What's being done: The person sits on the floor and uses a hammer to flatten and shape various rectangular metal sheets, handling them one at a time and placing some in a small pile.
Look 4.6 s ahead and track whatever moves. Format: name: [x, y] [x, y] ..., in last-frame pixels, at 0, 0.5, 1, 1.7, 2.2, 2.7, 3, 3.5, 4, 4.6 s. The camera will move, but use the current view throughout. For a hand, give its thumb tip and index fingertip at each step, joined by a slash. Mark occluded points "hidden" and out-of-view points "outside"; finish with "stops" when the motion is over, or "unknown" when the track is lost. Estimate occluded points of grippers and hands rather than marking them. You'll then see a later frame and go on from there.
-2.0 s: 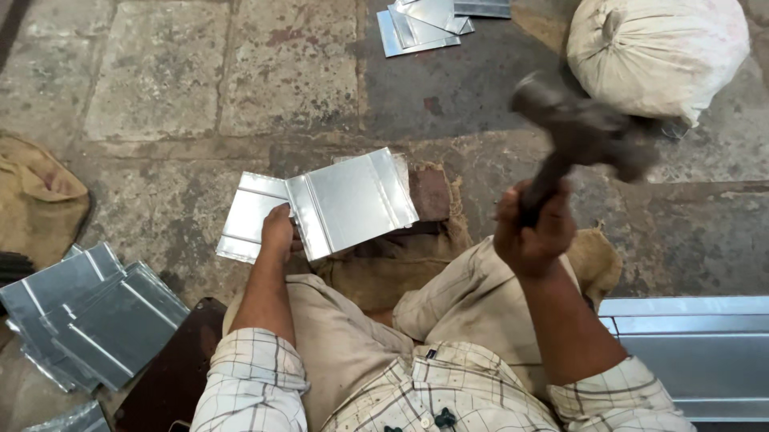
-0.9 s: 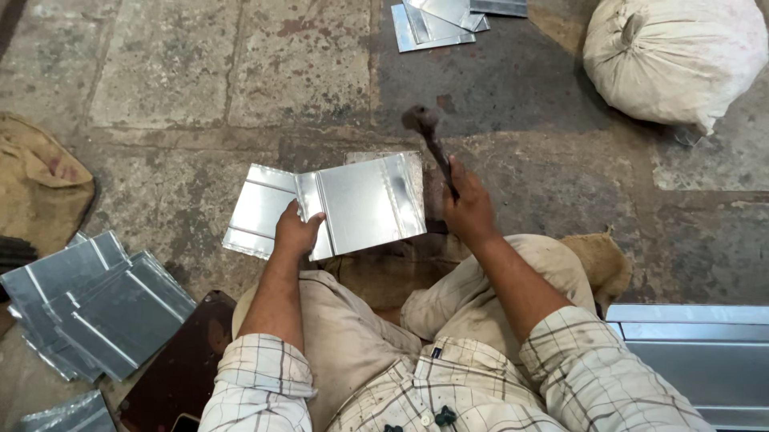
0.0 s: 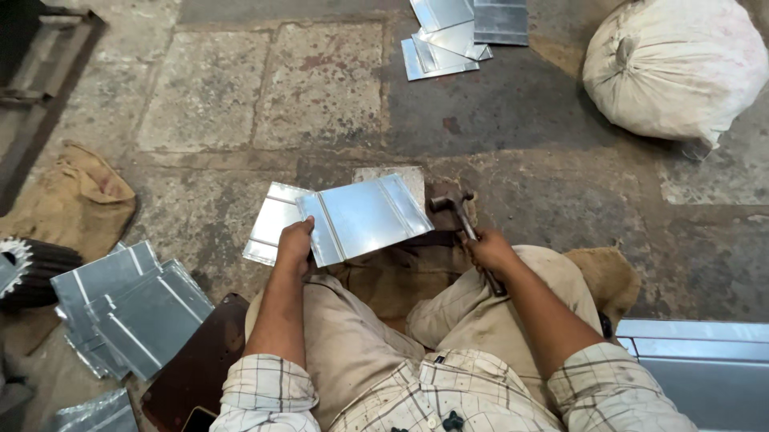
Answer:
dark metal hammer: [466, 224] [465, 223] [438, 215] [460, 221] stops
ridged rectangular metal sheet: [365, 218] [346, 211] [346, 212] [345, 209] [342, 182] [388, 198] [386, 200] [375, 210] [344, 188] [366, 202]
left hand: [314, 211]/[324, 220] [311, 216]/[311, 223] [321, 227]/[304, 231] [312, 220]/[307, 216] [305, 195]/[302, 196] [415, 234]/[414, 244] [340, 176]/[326, 187] [331, 201]/[333, 204] [330, 190]/[325, 190] [329, 216]/[329, 215]
right hand: [455, 234]/[455, 239] [453, 226]/[454, 224] [445, 227]/[447, 206] [449, 229]/[453, 221] [450, 230]/[451, 232] stops

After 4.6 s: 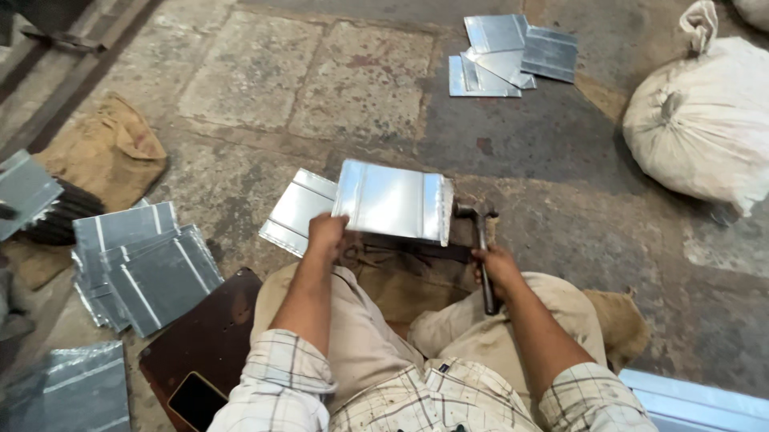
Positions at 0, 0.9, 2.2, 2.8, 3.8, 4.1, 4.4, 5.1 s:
dark metal hammer: [482, 244] [636, 179] [532, 152] [526, 145] [457, 226] [498, 137] [465, 225] [462, 226]
left hand: [351, 209]/[351, 208] [362, 196]/[329, 198] [364, 197]/[333, 198] stops
right hand: [467, 242]/[468, 244] [552, 215]/[605, 190] [512, 213]/[518, 190] [513, 199]/[517, 175] [452, 242]/[459, 230] [495, 194]/[501, 181] [461, 236]/[468, 229] [466, 236]/[470, 233]

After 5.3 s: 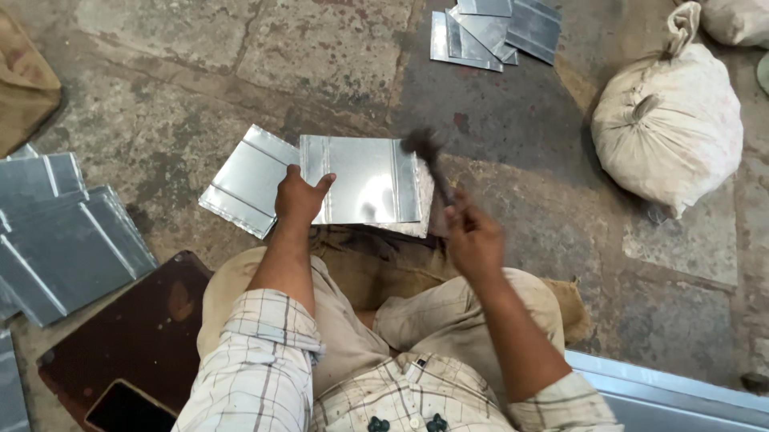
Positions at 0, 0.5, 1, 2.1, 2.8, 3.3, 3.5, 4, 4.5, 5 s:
dark metal hammer: [439, 178] [425, 227] [435, 225] [441, 189] [463, 157] [422, 202] [487, 126] [437, 182] [435, 202] [635, 198]
right hand: [455, 216]/[458, 201] [438, 247]/[443, 239] [439, 255]/[446, 245] [453, 219]/[456, 211] [473, 200]/[474, 192] [437, 217]/[440, 212] [495, 186]/[500, 163] [441, 209]/[445, 195] [442, 221]/[451, 206] [536, 215]/[552, 189]

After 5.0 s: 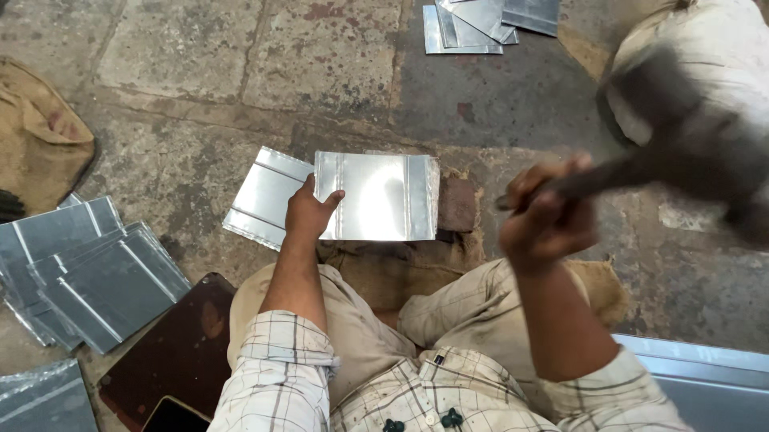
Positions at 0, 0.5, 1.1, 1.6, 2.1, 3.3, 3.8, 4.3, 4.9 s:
dark metal hammer: [637, 168] [547, 72] [491, 86] [440, 162] [448, 179] [450, 166] [467, 224] stops
left hand: [345, 193]/[308, 174] [344, 194]/[308, 175] [344, 195]/[310, 176] [345, 196]/[311, 176] [343, 196]/[310, 176] [338, 196]/[307, 181] [322, 176]/[324, 190] [319, 203]/[324, 184] [336, 173]/[333, 187]
right hand: [536, 199]/[550, 170] [530, 150]/[534, 124] [498, 155]/[503, 135] [452, 188]/[457, 172] [457, 197]/[464, 180] [453, 180]/[455, 173] [463, 223]/[457, 234] [464, 210]/[452, 227] [461, 213]/[454, 226]

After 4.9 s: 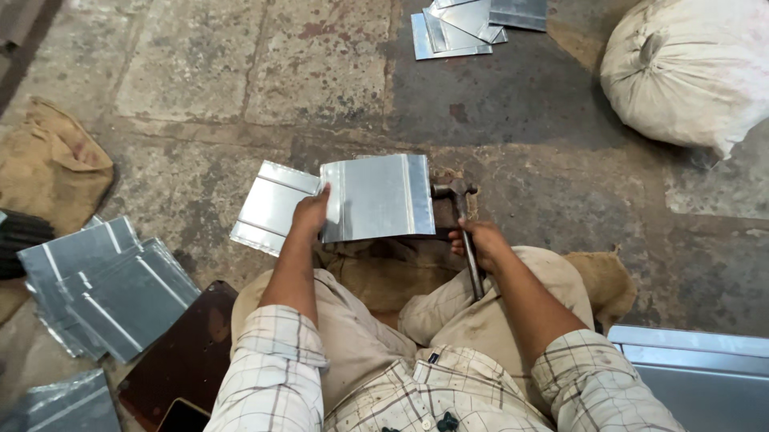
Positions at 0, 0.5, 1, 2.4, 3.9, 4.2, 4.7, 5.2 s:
dark metal hammer: [464, 223] [485, 168] [441, 209] [535, 147] [443, 213] [522, 106] [444, 178] [421, 217]
ridged rectangular metal sheet: [376, 197] [363, 187] [360, 185] [364, 187] [369, 191] stops
left hand: [331, 181]/[331, 194] [343, 184]/[307, 196] [341, 182]/[307, 195] [342, 182]/[310, 196] [343, 185]/[310, 189] stops
right hand: [455, 211]/[449, 224] [487, 200]/[499, 171] [444, 222]/[446, 208] [497, 189]/[511, 170] [457, 223]/[459, 209] [511, 162]/[523, 138] [454, 203]/[462, 181] [441, 224]/[444, 208]

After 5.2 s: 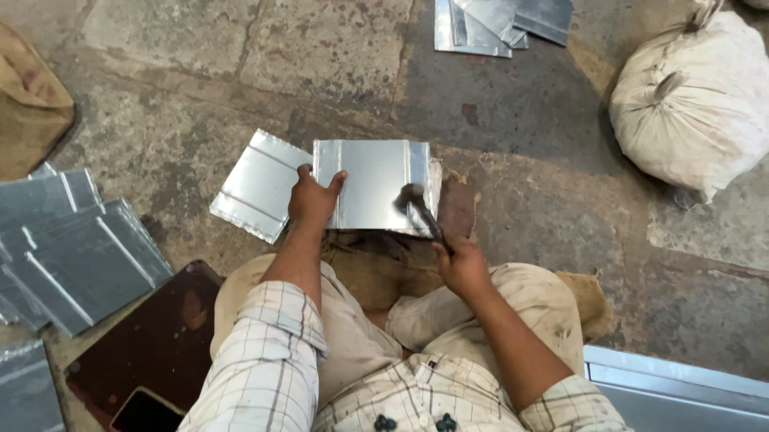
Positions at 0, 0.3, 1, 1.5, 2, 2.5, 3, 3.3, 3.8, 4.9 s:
dark metal hammer: [428, 220] [570, 132] [700, 160] [519, 141] [441, 199] [469, 217] [694, 214] [457, 192] [448, 214] [688, 191]
ridged rectangular metal sheet: [371, 184] [373, 187] [375, 189] [375, 191] [373, 188] [372, 193] [372, 197] [370, 199] [369, 201] [370, 207]
left hand: [347, 172]/[308, 168] [347, 177]/[309, 172] [349, 180]/[310, 172] [349, 180]/[311, 173] [347, 182]/[308, 171] [346, 185]/[308, 175] [346, 192]/[308, 179] [345, 192]/[304, 178] [350, 188]/[304, 173] [350, 196]/[302, 178]
right hand: [447, 230]/[452, 214] [537, 185]/[556, 168] [595, 200]/[636, 177] [514, 190]/[532, 170] [447, 221]/[452, 205] [468, 230]/[470, 224] [582, 226]/[581, 215] [463, 221]/[474, 200] [443, 233]/[450, 227] [572, 220]/[589, 195]

